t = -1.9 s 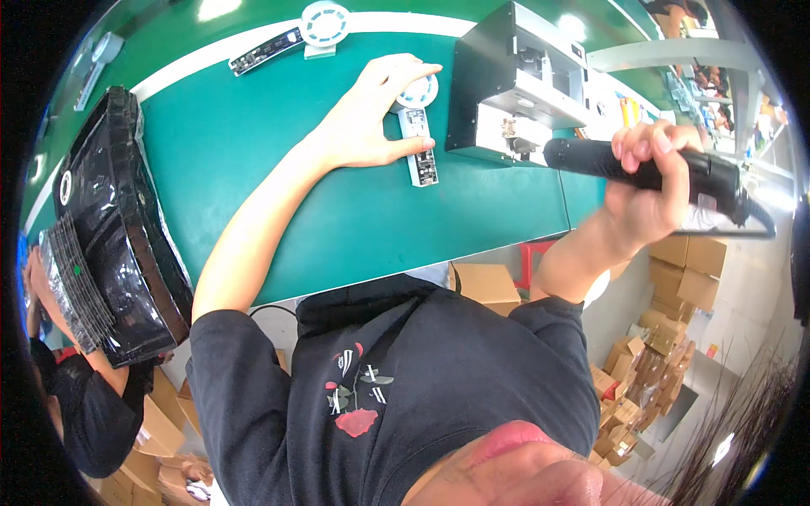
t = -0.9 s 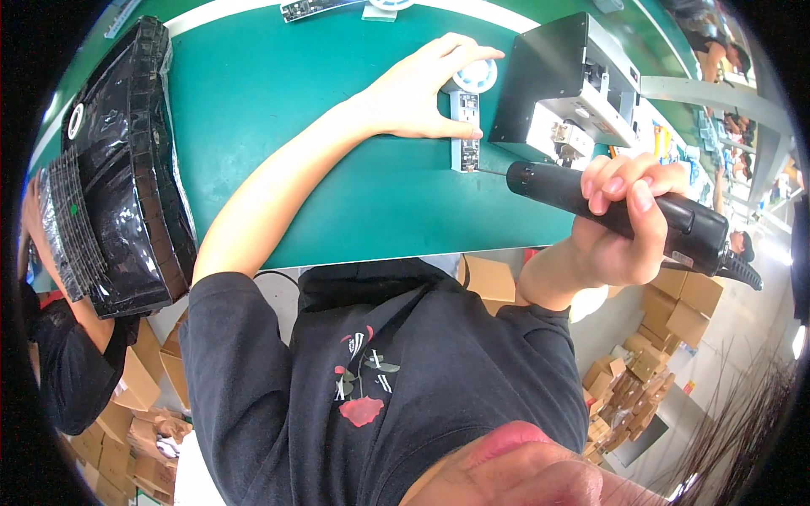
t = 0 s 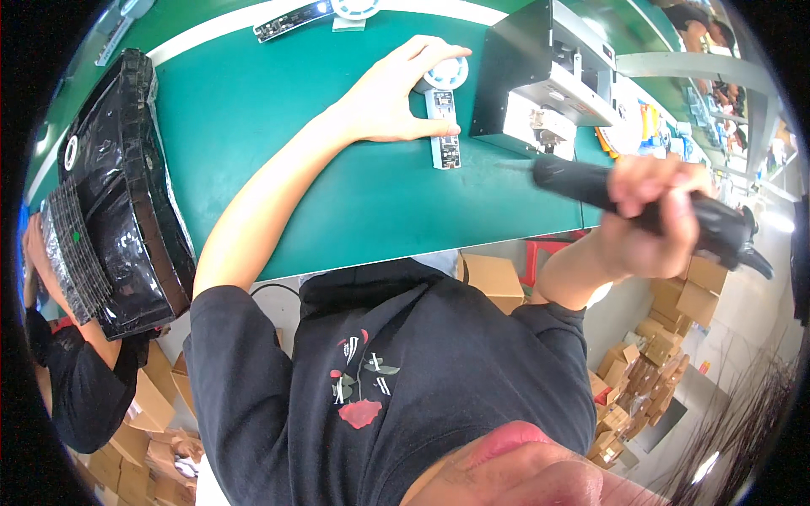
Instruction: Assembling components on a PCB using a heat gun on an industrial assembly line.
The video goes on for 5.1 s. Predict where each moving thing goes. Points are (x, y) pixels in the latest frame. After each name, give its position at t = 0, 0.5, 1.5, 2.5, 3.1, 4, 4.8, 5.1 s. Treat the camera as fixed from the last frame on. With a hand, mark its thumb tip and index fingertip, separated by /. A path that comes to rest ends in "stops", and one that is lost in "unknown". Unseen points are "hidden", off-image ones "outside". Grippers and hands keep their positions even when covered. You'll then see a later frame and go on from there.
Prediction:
black electric screwdriver: (643, 205) (662, 168) (616, 83) (559, 45) (700, 138) (713, 190) (724, 203) (705, 174)
light blue handheld fan with exposed circuit board: (442, 106) (443, 107) (447, 107) (446, 107) (443, 103) outside hidden hidden
light blue handheld fan with exposed circuit board: (124, 24) (124, 24) (124, 24) (124, 24) (124, 24) (124, 24) outside (444, 121)
left hand: (452, 128)/(471, 56) (449, 116)/(471, 55) (451, 118)/(470, 49) (453, 118)/(469, 53) (475, 145)/(459, 117) outside outside (442, 95)/(412, 68)
right hand: (677, 201)/(674, 194) (679, 139)/(685, 136) (628, 32)/(621, 31) (508, 14)/(516, 10) (759, 168)/(750, 156) (745, 210)/(741, 203) (752, 211)/(753, 189) (722, 148)/(713, 141)

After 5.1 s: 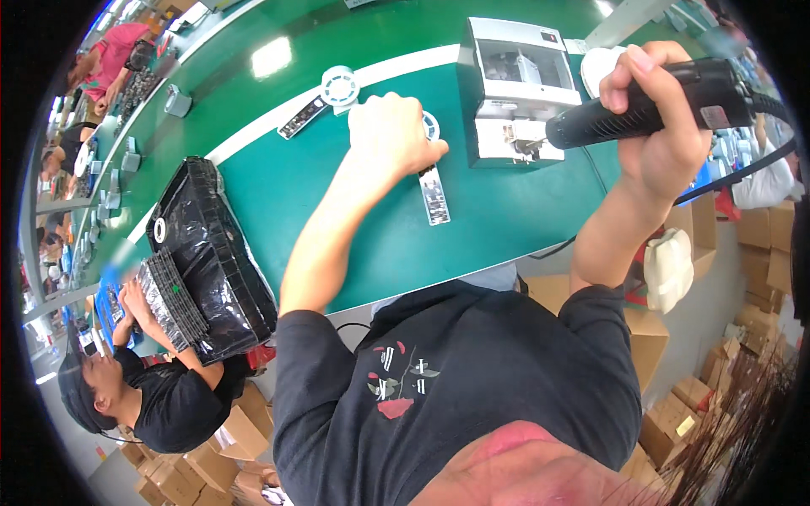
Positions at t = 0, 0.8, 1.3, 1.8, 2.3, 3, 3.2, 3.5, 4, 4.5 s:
black electric screwdriver: (648, 108) (609, 127) (609, 114) (492, 106) (484, 108) (475, 120) (551, 121) (631, 118) (574, 182) (522, 192)
light blue handheld fan with exposed circuit board: (429, 167) (428, 172) (424, 174) (417, 176) (418, 176) (420, 177) (419, 177) (423, 176) (409, 167) (409, 170)
left hand: (432, 143)/(403, 129) (455, 185)/(446, 121) (456, 184)/(446, 121) (458, 181)/(449, 121) (457, 183)/(449, 122) (458, 181)/(451, 122) (458, 185)/(449, 120) (458, 188)/(448, 121) (456, 170)/(431, 108) (458, 173)/(433, 110)
right hand: (649, 66)/(639, 65) (611, 78)/(611, 80) (605, 74)/(605, 79) (467, 62)/(480, 50) (457, 64)/(471, 56) (435, 105)/(453, 92) (558, 73)/(553, 69) (646, 62)/(649, 70) (590, 145)/(596, 139) (518, 163)/(537, 147)

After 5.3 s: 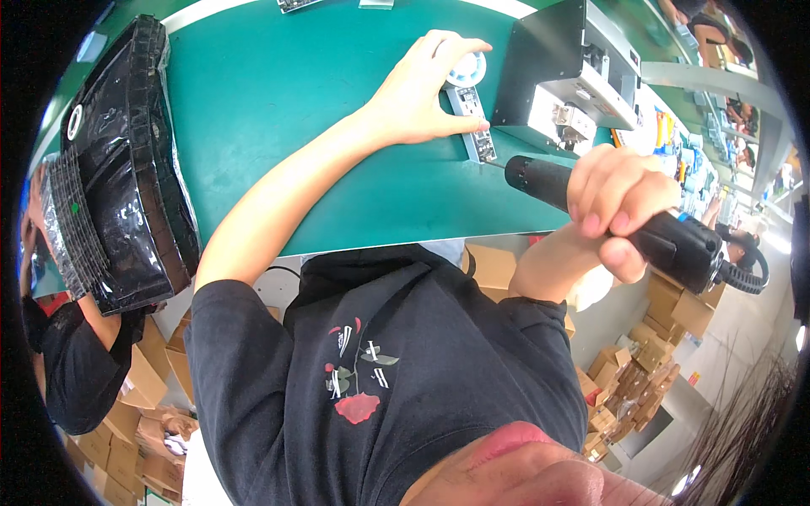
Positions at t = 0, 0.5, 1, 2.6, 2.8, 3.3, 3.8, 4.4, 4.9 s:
black electric screwdriver: (614, 218) (607, 228) (688, 171) (633, 195) (629, 190) (655, 208) (686, 172) (630, 123) (624, 120)
light blue handheld fan with exposed circuit board: (466, 102) (468, 102) (469, 102) hidden (466, 102) (467, 104) (477, 125) stops
right hand: (604, 234)/(632, 212) (572, 267)/(599, 247) (725, 156)/(718, 154) (664, 181)/(666, 173) (652, 175)/(651, 169) (687, 204)/(686, 188) (715, 150)/(713, 151) (644, 76)/(644, 80) (621, 65)/(635, 73)

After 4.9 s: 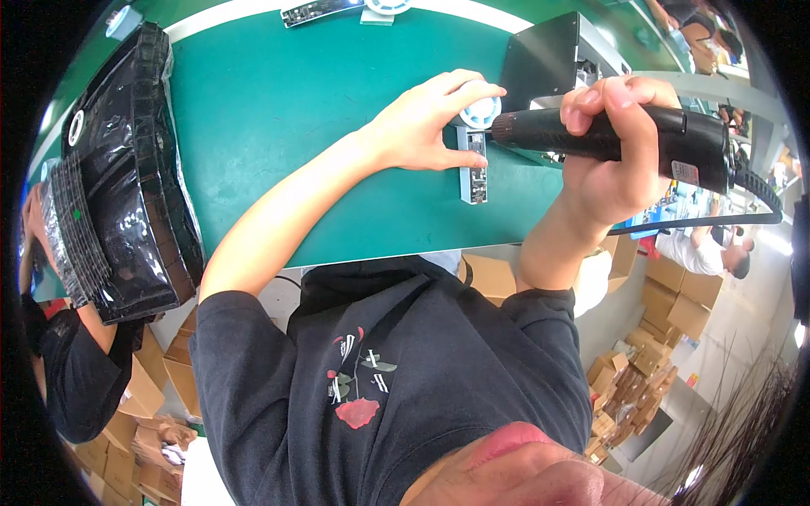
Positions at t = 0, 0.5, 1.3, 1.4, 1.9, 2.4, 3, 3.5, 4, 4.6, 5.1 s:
black electric screwdriver: (613, 137) (615, 149) (707, 200) (714, 209) (709, 224) (714, 226) (717, 223) (687, 180) (666, 187) (632, 157) (628, 164)
light blue handheld fan with exposed circuit board: (473, 142) (474, 140) (500, 111) (580, 30) outside outside outside hidden hidden hidden hidden
light blue handheld fan with exposed circuit board: (121, 22) (121, 22) (121, 22) (121, 22) (121, 22) (143, 12) outside (482, 150) (474, 146) stops
left hand: (478, 157)/(502, 92) (480, 159)/(506, 93) (485, 148)/(482, 125) (476, 53)/(480, 38) outside outside/(120, 21) outside (437, 135)/(487, 107) (475, 162)/(508, 96) stops
right hand: (611, 84)/(624, 91) (600, 120)/(611, 117) (745, 243)/(745, 227) (744, 251)/(747, 235) (739, 250)/(738, 243) (742, 246)/(739, 239) (750, 229)/(749, 202) (696, 146)/(689, 146) (689, 162)/(689, 156) (644, 126)/(651, 117) (618, 149)/(626, 139)

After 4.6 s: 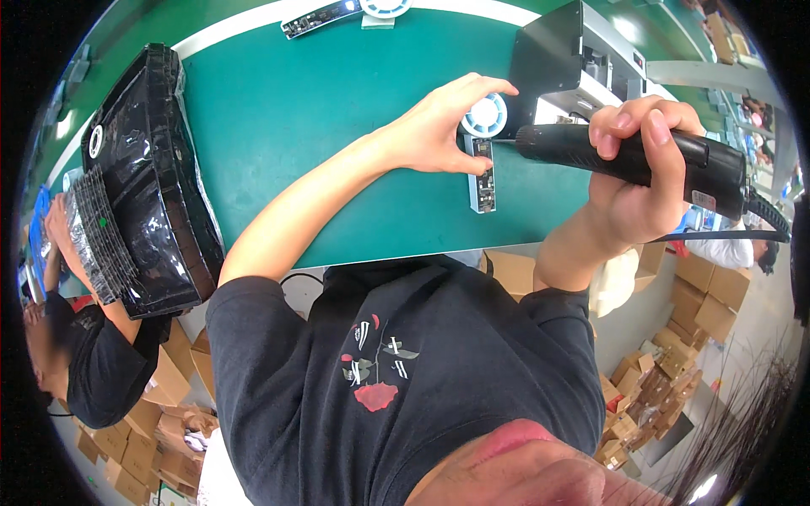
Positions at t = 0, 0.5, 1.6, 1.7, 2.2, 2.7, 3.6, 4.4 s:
black electric screwdriver: (635, 157) (629, 166) (701, 192) (695, 177) (693, 205) (697, 200) (668, 226) (670, 233)
light blue handheld fan with exposed circuit board: (480, 148) (481, 149) (484, 133) stops
left hand: (484, 159)/(516, 92) (488, 160)/(517, 92) (490, 147)/(503, 77) (490, 144)/(502, 73) (491, 157)/(508, 76) (489, 158)/(507, 81) (509, 175)/(506, 161) (508, 177)/(513, 161)
right hand: (648, 122)/(656, 110) (617, 148)/(627, 137) (739, 178)/(733, 168) (724, 150)/(717, 148) (737, 191)/(729, 191) (739, 182)/(731, 179) (721, 227)/(716, 214) (718, 233)/(716, 218)

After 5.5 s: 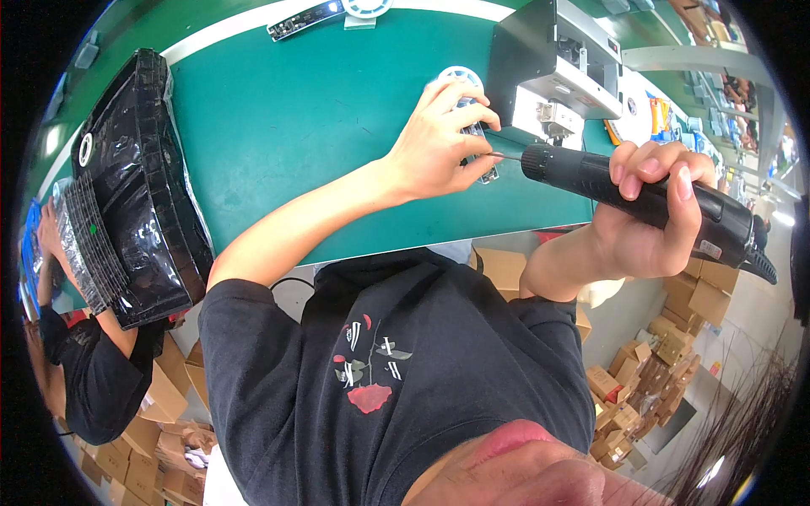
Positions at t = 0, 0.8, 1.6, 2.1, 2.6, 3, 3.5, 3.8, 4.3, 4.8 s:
black electric screwdriver: (643, 196) (614, 209) (601, 217) (683, 191) (670, 167) (637, 215) (618, 209) (616, 209) (609, 215) (675, 144)
left hand: (489, 161)/(486, 154) (477, 144)/(494, 88) (476, 144)/(493, 85) stops
right hand: (682, 186)/(687, 167) (641, 194)/(646, 187) (602, 211)/(622, 209) (736, 191)/(733, 181) (694, 140)/(696, 146) (671, 204)/(672, 195) (644, 189)/(648, 185) (643, 192)/(647, 185) (598, 219)/(623, 210) (702, 113)/(699, 111)

